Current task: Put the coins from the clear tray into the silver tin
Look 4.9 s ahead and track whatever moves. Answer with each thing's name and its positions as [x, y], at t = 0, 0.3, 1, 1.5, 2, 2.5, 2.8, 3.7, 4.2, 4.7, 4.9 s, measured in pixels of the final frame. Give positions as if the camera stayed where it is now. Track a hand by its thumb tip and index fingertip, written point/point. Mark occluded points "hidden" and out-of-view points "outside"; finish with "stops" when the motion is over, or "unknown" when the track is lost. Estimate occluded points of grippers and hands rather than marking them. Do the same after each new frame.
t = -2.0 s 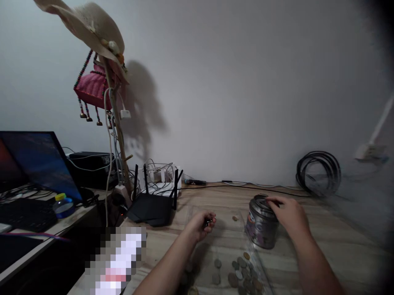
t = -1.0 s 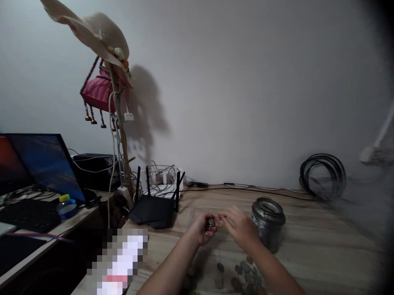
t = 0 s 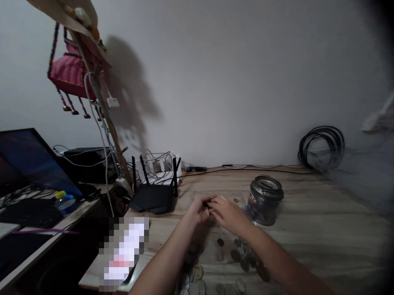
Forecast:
handful of coins: [207, 206] [209, 206] [211, 209] [214, 205] stops
small coin: hidden hidden [228, 191] [266, 181] hidden hidden hidden hidden hidden hidden hidden
small coin: hidden hidden hidden hidden hidden [251, 180] [268, 182] hidden hidden hidden hidden
small coin: hidden hidden hidden hidden hidden hidden hidden hidden [227, 193] [269, 182] [267, 180]
left hand: [211, 200]/[216, 196] [215, 201]/[218, 200] [218, 206]/[224, 202] [215, 199]/[223, 200] [213, 198]/[217, 200] [217, 206]/[223, 199] [217, 204]/[221, 198] [217, 200]/[223, 198] stops
right hand: [214, 210]/[208, 207] [216, 208]/[214, 209] [231, 190]/[230, 191] [269, 180]/[271, 182] [217, 209]/[213, 207] [253, 184]/[247, 179] [272, 182]/[269, 182] [262, 178]/[257, 174] [230, 192]/[228, 194] [270, 181]/[270, 183] [271, 179]/[271, 178]

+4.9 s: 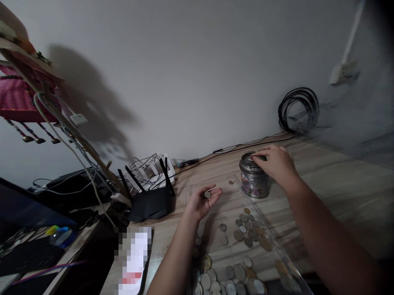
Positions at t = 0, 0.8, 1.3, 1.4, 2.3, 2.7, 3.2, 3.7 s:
small coin: hidden [211, 189] [252, 157] [253, 157] hidden hidden hidden hidden
small coin: hidden hidden hidden hidden [218, 176] [252, 156] [251, 156] hidden
left hand: [209, 189]/[215, 186] [209, 190]/[215, 187] [210, 190]/[217, 187] [210, 190]/[217, 187] [206, 187]/[213, 186] [207, 188]/[214, 186] [207, 187]/[214, 186] [197, 179]/[213, 178]
right hand: [254, 155]/[254, 154] [213, 187]/[211, 188] [256, 157]/[255, 156] [255, 157]/[254, 156] [221, 177]/[220, 178] [254, 156]/[255, 156] [253, 154]/[253, 154] [210, 195]/[207, 195]

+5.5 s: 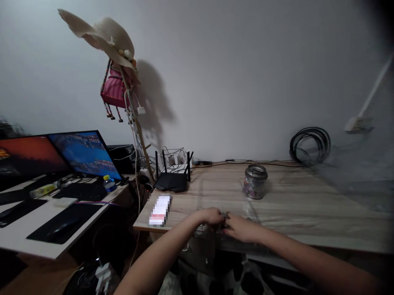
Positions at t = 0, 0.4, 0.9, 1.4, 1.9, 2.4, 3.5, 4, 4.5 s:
handful of mixed coins: hidden [216, 222] [215, 222] [220, 214] [214, 210] [214, 211] [190, 206] [191, 209] [190, 210]
left hand: [223, 221]/[222, 225] [212, 229]/[215, 229] [216, 234]/[219, 234] [225, 213]/[226, 210] [215, 204]/[215, 205] [214, 205]/[216, 205] [189, 200]/[189, 197] [191, 203]/[190, 200] [190, 204]/[189, 201]
right hand: [224, 230]/[221, 224] [233, 236]/[220, 228] [246, 234]/[239, 239] unknown

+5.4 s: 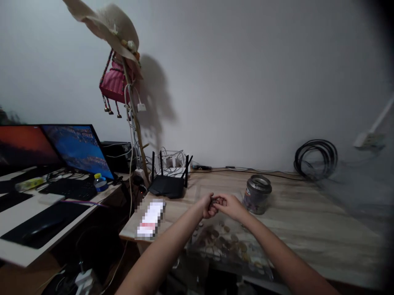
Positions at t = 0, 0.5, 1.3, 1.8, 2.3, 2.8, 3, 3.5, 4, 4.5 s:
handful of mixed coins: [213, 203] [212, 192] [214, 197] stops
silver coin: hidden hidden [217, 192] [218, 191] [258, 175] [261, 177] hidden hidden hidden hidden
small coin: hidden hidden hidden hidden hidden hidden hidden [229, 181] [259, 177] hidden
left hand: [216, 195]/[217, 201] [214, 186]/[216, 189] [219, 193]/[220, 192] [219, 192]/[221, 194] [217, 194]/[222, 194] [220, 193]/[221, 192] [221, 192]/[221, 188] [219, 191]/[222, 193] [216, 191]/[220, 192] [216, 190]/[223, 196]
right hand: [215, 203]/[214, 199] [239, 174]/[239, 176] [219, 191]/[219, 194] [220, 192]/[221, 196] [255, 175]/[255, 175] [262, 177]/[261, 177] [234, 181]/[233, 183] [231, 182]/[229, 182] [259, 177]/[258, 174] [219, 198]/[218, 198]

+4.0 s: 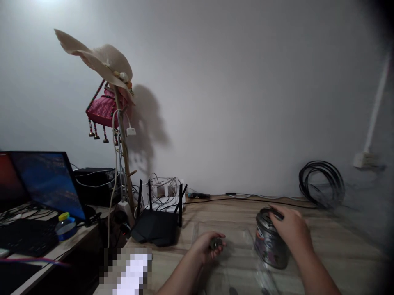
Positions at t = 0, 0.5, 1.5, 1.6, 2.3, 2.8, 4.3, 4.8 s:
silver coin: hidden hidden [218, 238] [220, 241] [269, 213] hidden hidden hidden
small coin: hidden hidden hidden hidden hidden hidden [232, 222] [271, 213]
left hand: [218, 235]/[223, 236] [218, 233]/[227, 242] [222, 240]/[224, 235] [222, 237]/[225, 236] [215, 239]/[215, 232] [220, 234]/[223, 237] stops
right hand: [269, 213]/[267, 208] [222, 246]/[221, 247] [221, 239]/[218, 239] [220, 241]/[218, 242] [271, 214]/[271, 214] [222, 233]/[219, 235] [236, 224]/[233, 224] [273, 214]/[273, 213]

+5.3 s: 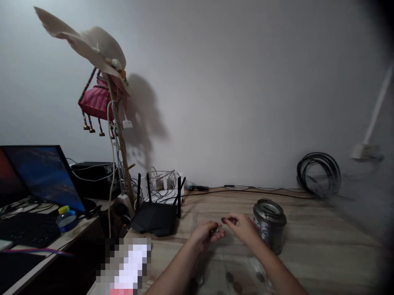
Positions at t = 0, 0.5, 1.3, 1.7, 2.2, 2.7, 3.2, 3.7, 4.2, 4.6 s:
silver coin: [223, 220] [269, 205] hidden hidden hidden hidden hidden hidden hidden hidden
small coin: hidden hidden [225, 220] [270, 205] hidden hidden hidden hidden hidden hidden
silver coin: hidden hidden hidden hidden hidden [240, 208] [269, 205] hidden hidden hidden
small coin: hidden hidden hidden hidden hidden hidden hidden [219, 226] [271, 205] [270, 204]
left hand: [219, 224]/[221, 225] [217, 229]/[219, 224] [218, 231]/[221, 224] [217, 231]/[219, 224] [219, 230]/[219, 222] [219, 233]/[222, 225] [221, 230]/[222, 228] [219, 222]/[227, 229] [218, 223]/[226, 229] [214, 219]/[223, 225]
right hand: [225, 219]/[226, 223] [271, 204]/[271, 204] [227, 219]/[226, 221] [271, 204]/[272, 206] [245, 211]/[241, 205] [243, 211]/[239, 207] [270, 206]/[270, 205] [221, 223]/[218, 222] [272, 205]/[273, 207] [270, 205]/[272, 203]

